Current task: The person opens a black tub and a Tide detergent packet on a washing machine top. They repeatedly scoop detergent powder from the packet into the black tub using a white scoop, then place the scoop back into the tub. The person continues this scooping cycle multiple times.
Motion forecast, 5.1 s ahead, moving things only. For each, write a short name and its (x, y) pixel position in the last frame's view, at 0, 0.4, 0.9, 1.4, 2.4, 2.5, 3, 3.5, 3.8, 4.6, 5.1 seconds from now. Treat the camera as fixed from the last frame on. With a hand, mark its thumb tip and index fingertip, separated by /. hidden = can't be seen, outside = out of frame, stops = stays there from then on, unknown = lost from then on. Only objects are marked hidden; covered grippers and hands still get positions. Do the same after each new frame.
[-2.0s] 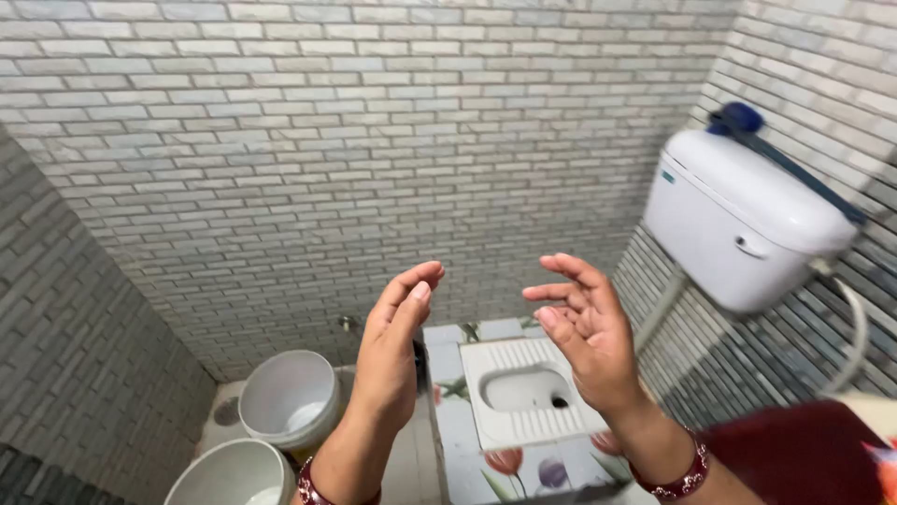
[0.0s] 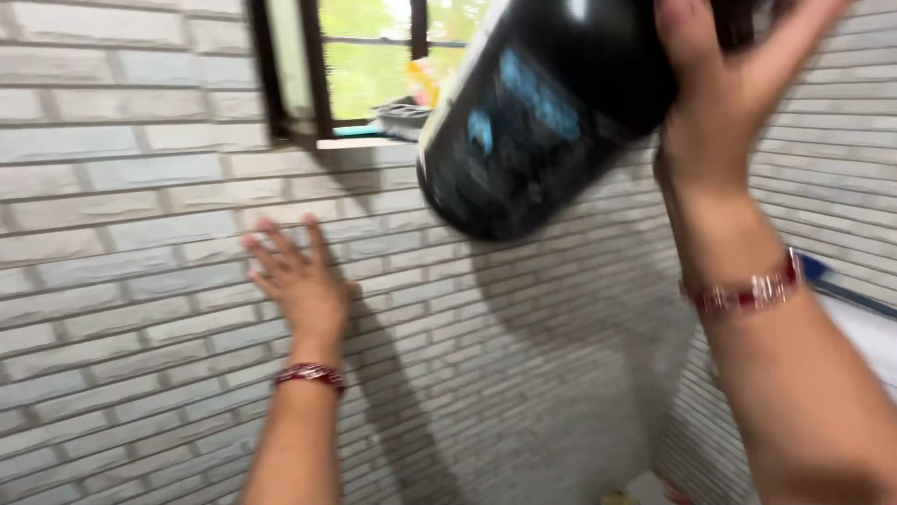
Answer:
black plastic tub: hidden (703, 347) (764, 425) outside outside outside outside outside outside outside outside
black round lid: hidden (828, 296) outside outside outside outside outside outside outside outside outside
left hand: (356, 279)/(309, 216) (551, 395)/(522, 324) (694, 456)/(630, 350) (773, 427)/(765, 395) outside outside outside outside outside outside outside

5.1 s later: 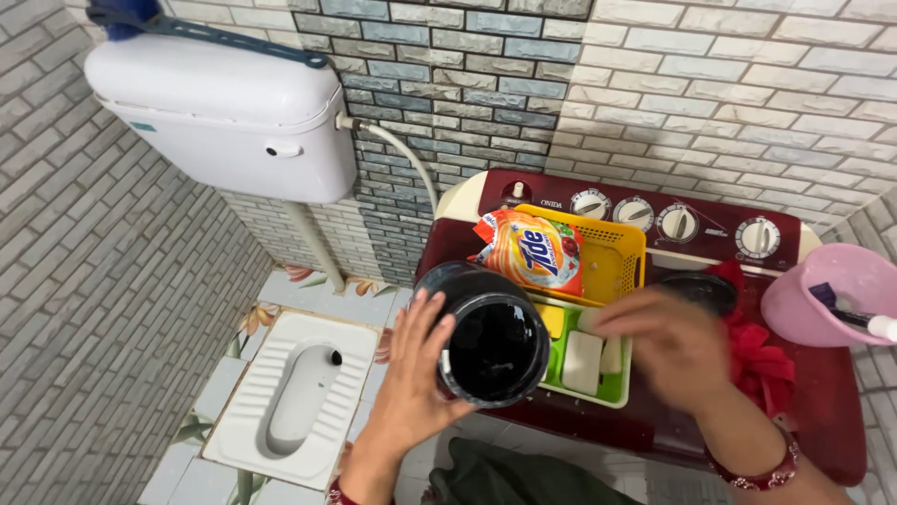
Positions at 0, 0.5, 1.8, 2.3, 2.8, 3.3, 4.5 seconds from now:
black plastic tub: (481, 334) (454, 328) (441, 300) (432, 307) (448, 321) (448, 319) (420, 271)
green soap tray with soap bars: (579, 353) (579, 353) (579, 353) (577, 361) (718, 381) (725, 273) (708, 299)
yellow plastic basket: (583, 258) (583, 258) (583, 258) (583, 258) (583, 258) (583, 258) (602, 297)
left hand: (479, 400)/(454, 317) (511, 406)/(510, 355) (433, 345)/(396, 261) (433, 364)/(384, 287) (439, 367)/(401, 297) (426, 379)/(371, 278) (435, 329)/(389, 280)
right hand: (630, 330)/(615, 323) (513, 367)/(499, 360) (621, 301)/(628, 281) (623, 374)/(630, 370) (780, 439)/(781, 436) (729, 321)/(727, 319) (604, 347)/(600, 340)

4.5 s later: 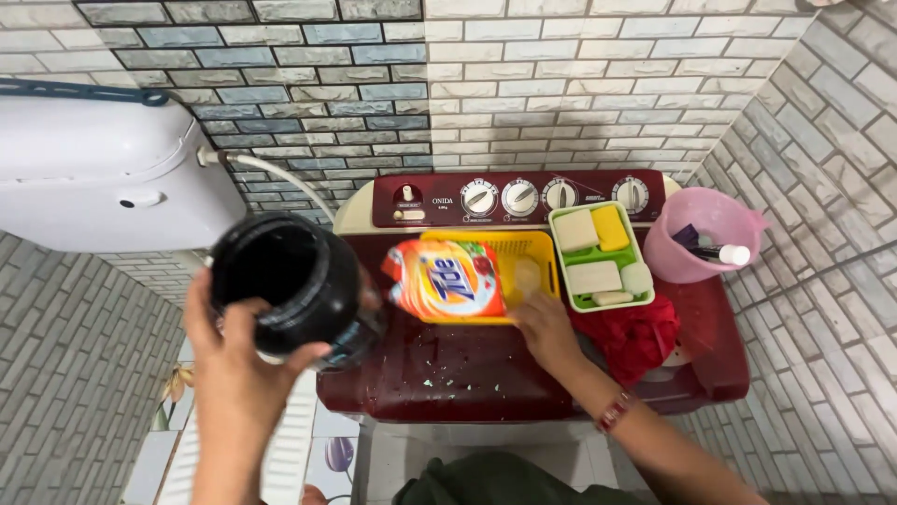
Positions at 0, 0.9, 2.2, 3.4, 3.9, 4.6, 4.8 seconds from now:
black plastic tub: (297, 292) (386, 231) stops
orange Tide detergent packet: (446, 279) (446, 279) (505, 285) (482, 301) (484, 327) (480, 338) (486, 336)
yellow plastic basket: (498, 276) (489, 306) (500, 359) stops
left hand: (327, 346)/(263, 308) (383, 276)/(348, 208) (480, 217)/(478, 219) (448, 275)/(450, 273) (492, 306)/(514, 298) (500, 282)/(511, 268) (502, 295)/(512, 268)
right hand: (518, 322)/(513, 316) (559, 339)/(542, 315) (549, 287)/(545, 274) (525, 236)/(527, 235) (451, 212)/(448, 212) (508, 319)/(514, 291) (507, 304)/(513, 285)

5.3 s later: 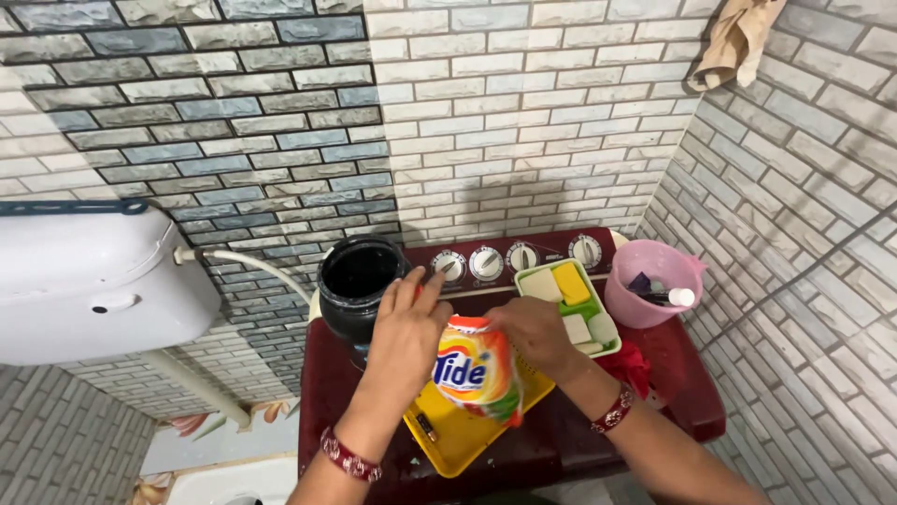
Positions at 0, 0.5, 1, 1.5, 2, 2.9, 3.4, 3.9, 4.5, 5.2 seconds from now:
orange Tide detergent packet: (472, 369) (466, 383) (452, 392) (453, 395) (457, 401) (456, 392) (462, 404) stops
left hand: (439, 324)/(442, 312) (440, 352)/(442, 349) (478, 320)/(467, 311) (487, 320)/(479, 322) (481, 325)/(473, 323) (471, 317)/(464, 316) (478, 325)/(483, 327) (478, 336)/(485, 332) (479, 335)/(483, 328) (480, 336)/(480, 339)
right hand: (491, 324)/(490, 318) (493, 315)/(486, 315) (487, 325)/(488, 316) (488, 328)/(488, 320) (489, 323)/(491, 319) (498, 321)/(503, 318) (487, 331)/(490, 326) (491, 333)/(490, 328) (491, 336)/(490, 331) (489, 339)/(490, 338)

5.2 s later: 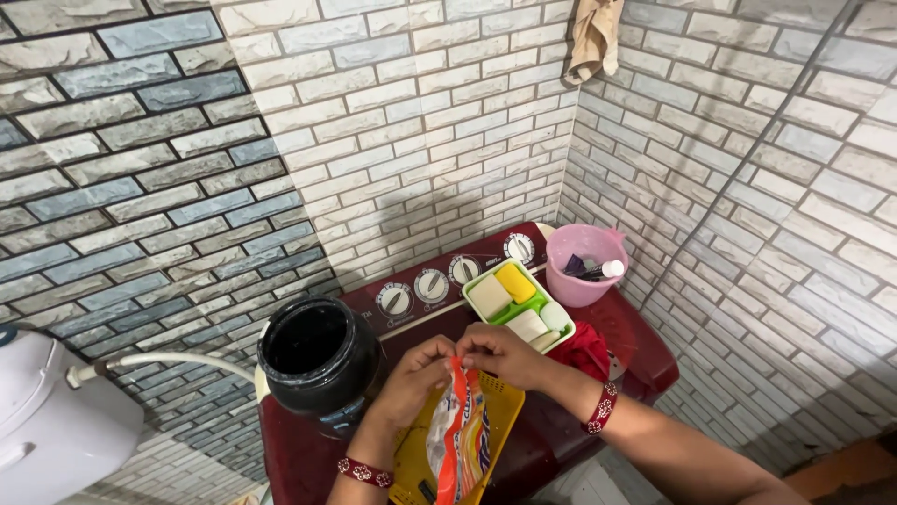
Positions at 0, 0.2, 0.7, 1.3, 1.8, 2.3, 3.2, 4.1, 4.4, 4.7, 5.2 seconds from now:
black plastic tub: (322, 365) (322, 365) (322, 365) (322, 365) (322, 365) (322, 365) (322, 365) (322, 365) (322, 365) (252, 348) (293, 368)
orange Tide detergent packet: (457, 432) (460, 431) (463, 436) (462, 431) (458, 426) (455, 429) (465, 412) (462, 426) (463, 423) (469, 426) (468, 434)
left hand: (455, 363)/(456, 365) (451, 363)/(454, 365) (459, 376)/(463, 375) (456, 375)/(456, 373) (454, 370)/(454, 377) (447, 356)/(463, 384) (426, 361)/(443, 388) (400, 375)/(404, 381) (300, 378)/(236, 367) (261, 342)/(191, 336) (353, 405)/(248, 415)
right hand: (464, 363)/(464, 362) (465, 366)/(464, 366) (469, 379)/(468, 373) (468, 376)/(469, 378) (461, 381)/(467, 378) (451, 374)/(451, 390) (470, 359)/(463, 379) (486, 390)/(492, 390) (484, 385)/(486, 382) stops

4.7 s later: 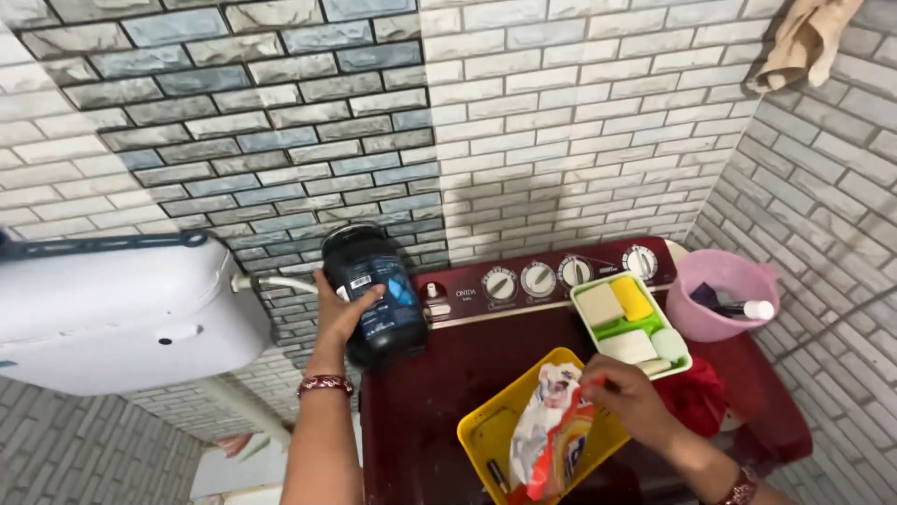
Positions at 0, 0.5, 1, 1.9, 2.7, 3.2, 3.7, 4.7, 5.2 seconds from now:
black plastic tub: (374, 296) (405, 325) stops
orange Tide detergent packet: (552, 432) (550, 440) (554, 445) (556, 464) (555, 451) (558, 447) (547, 439) (516, 451) (509, 420)
left hand: (380, 293)/(325, 271) (445, 374)/(360, 353) (541, 413)/(556, 358) (585, 417)/(587, 407) (553, 382)/(555, 371) (534, 442)/(533, 433) (521, 422)/(531, 402) (479, 430)/(477, 434) (463, 386)/(468, 386)
right hand: (585, 395)/(586, 394) (582, 397)/(582, 397) (596, 412)/(591, 405) (600, 413)/(597, 409) (581, 420)/(582, 416) (580, 393)/(582, 391) (602, 423)/(587, 413) (551, 437)/(554, 427) (554, 436)/(558, 423)

